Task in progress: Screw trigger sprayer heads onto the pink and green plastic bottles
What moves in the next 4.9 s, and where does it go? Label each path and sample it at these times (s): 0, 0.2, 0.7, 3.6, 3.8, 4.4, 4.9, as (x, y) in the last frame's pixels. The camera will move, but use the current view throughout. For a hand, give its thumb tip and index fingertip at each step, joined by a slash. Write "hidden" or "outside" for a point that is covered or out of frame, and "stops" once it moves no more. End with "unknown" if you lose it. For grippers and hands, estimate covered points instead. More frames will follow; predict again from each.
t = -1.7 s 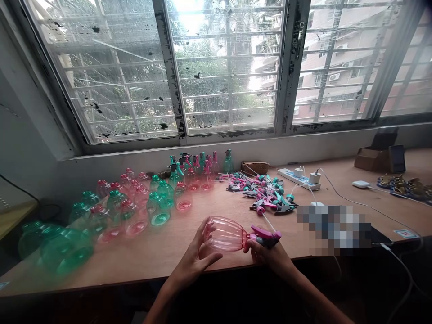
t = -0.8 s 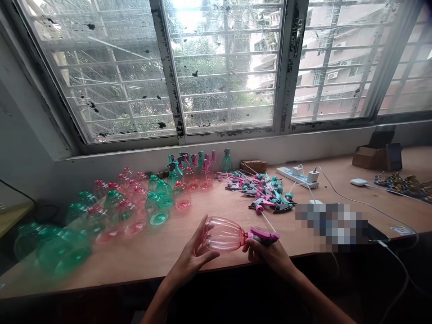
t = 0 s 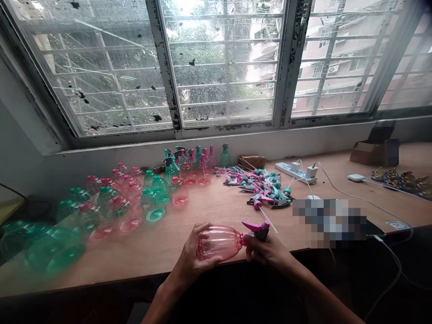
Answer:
pink spray bottle with pink and grey trigger head: (225, 243) (227, 243) (218, 222) (162, 164) stops
translucent pink plastic bottle: (179, 193) (179, 193) (179, 193) (179, 193) (179, 193) (190, 206) (196, 220)
left hand: (221, 256)/(212, 226) (222, 258)/(213, 225) (209, 234)/(202, 212) (201, 230)/(206, 231) (191, 195)/(189, 185) (201, 194)/(190, 180) (209, 208)/(194, 198)
right hand: (243, 234)/(249, 257) (244, 233)/(252, 256) (234, 222)/(234, 218) (264, 217)/(262, 204) (294, 228)/(293, 218) (338, 214)/(351, 212) (256, 201)/(258, 188)

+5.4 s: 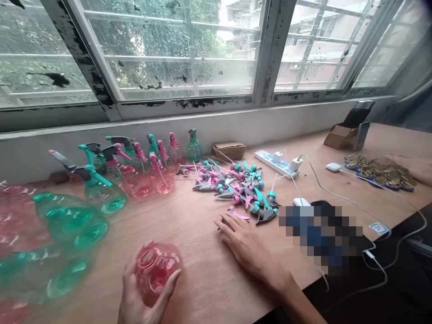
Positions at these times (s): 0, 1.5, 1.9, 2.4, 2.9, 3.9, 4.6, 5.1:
translucent pink plastic bottle: (159, 272) (199, 270) (192, 269) (194, 277) (195, 283) (194, 291) (196, 289) (196, 286)
pink and grey trigger sprayer head: (235, 214) (316, 229) (240, 243) (243, 276) (246, 285) (247, 288) (247, 285) (249, 285)
left hand: (170, 267)/(142, 248) (199, 288)/(184, 252) (197, 285)/(171, 247) (179, 296)/(171, 258) (186, 311)/(165, 265) (193, 320)/(169, 265) (189, 311)/(169, 265) (191, 311)/(171, 264)
right hand: (225, 238)/(213, 223) (289, 246)/(354, 223) (229, 262)/(250, 240) (233, 274)/(233, 256) (228, 287)/(228, 280) (231, 298)/(231, 288) (231, 295)/(232, 284) (231, 292)/(232, 282)

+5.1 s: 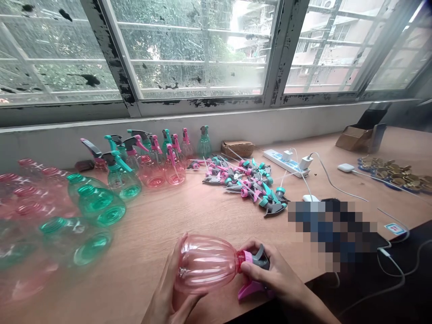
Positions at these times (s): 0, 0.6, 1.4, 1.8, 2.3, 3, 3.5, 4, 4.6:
translucent pink plastic bottle: (206, 264) (206, 262) (207, 264) (208, 258) (209, 264) (211, 258) (211, 259) (210, 257) (211, 254)
left hand: (201, 283)/(183, 240) (197, 280)/(181, 241) (203, 287)/(184, 241) (200, 286)/(184, 240) (200, 288)/(181, 244) (195, 285)/(189, 247) (189, 284)/(186, 258) (187, 284)/(185, 255) (196, 283)/(188, 250)
right hand: (240, 266)/(241, 261) (241, 263)/(239, 260) (239, 276)/(239, 263) (238, 277)/(239, 264) (237, 276)/(239, 264) (242, 268)/(243, 263) (241, 272)/(242, 265) (239, 278)/(239, 266) (240, 273)/(242, 263)

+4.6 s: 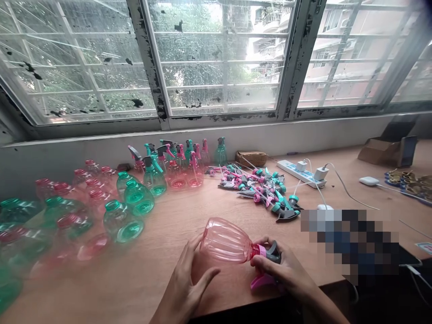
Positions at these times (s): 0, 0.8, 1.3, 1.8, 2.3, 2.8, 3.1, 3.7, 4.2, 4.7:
translucent pink plastic bottle: (226, 241) (225, 242) (226, 243) (225, 244) (226, 248) (224, 249) (226, 246) (226, 251) (224, 248) (225, 246)
left hand: (213, 263)/(207, 235) (205, 259)/(205, 237) (208, 259)/(207, 237) (208, 260)/(206, 238) (212, 265)/(207, 244) (213, 265)/(207, 245) (213, 267)/(207, 242) (213, 268)/(204, 242) (213, 267)/(203, 237) (210, 263)/(206, 234)

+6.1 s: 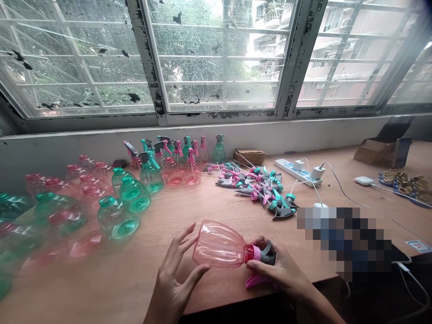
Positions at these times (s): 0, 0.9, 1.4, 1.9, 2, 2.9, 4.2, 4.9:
right hand: (246, 263)/(247, 252) (247, 260)/(249, 250) (246, 260)/(248, 252) (247, 258)/(248, 254) (249, 257)/(250, 254) (248, 255)/(250, 252) (248, 256)/(250, 251) (251, 253)/(253, 254)

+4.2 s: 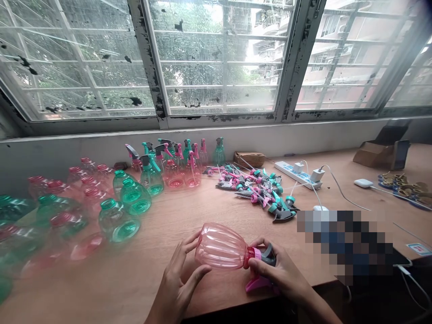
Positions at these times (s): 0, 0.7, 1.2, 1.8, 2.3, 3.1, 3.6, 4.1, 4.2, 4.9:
translucent pink plastic bottle: (221, 248) (224, 247) (223, 252) (222, 249) (206, 279) (107, 141) (106, 151) (128, 167) stops
pink and grey trigger sprayer head: (265, 259) (266, 260) (267, 264) (265, 262) (257, 297) (152, 122) (95, 132) (124, 155) (124, 155) (121, 152)
left hand: (206, 262)/(204, 240) (209, 269)/(203, 242) (213, 280)/(202, 245) (204, 268)/(201, 242) (183, 276)/(189, 241) (171, 260)/(162, 231) (197, 258)/(197, 265) (204, 256)/(204, 265) (200, 256)/(200, 261) (138, 180)/(131, 180)
right hand: (248, 259)/(250, 254) (251, 256)/(253, 256) (254, 250)/(253, 268) (247, 269)/(250, 260) (244, 308)/(241, 280) (142, 124)/(147, 124) (94, 135)/(95, 133) (118, 158)/(118, 152) (118, 156)/(117, 150) (292, 217)/(286, 192)

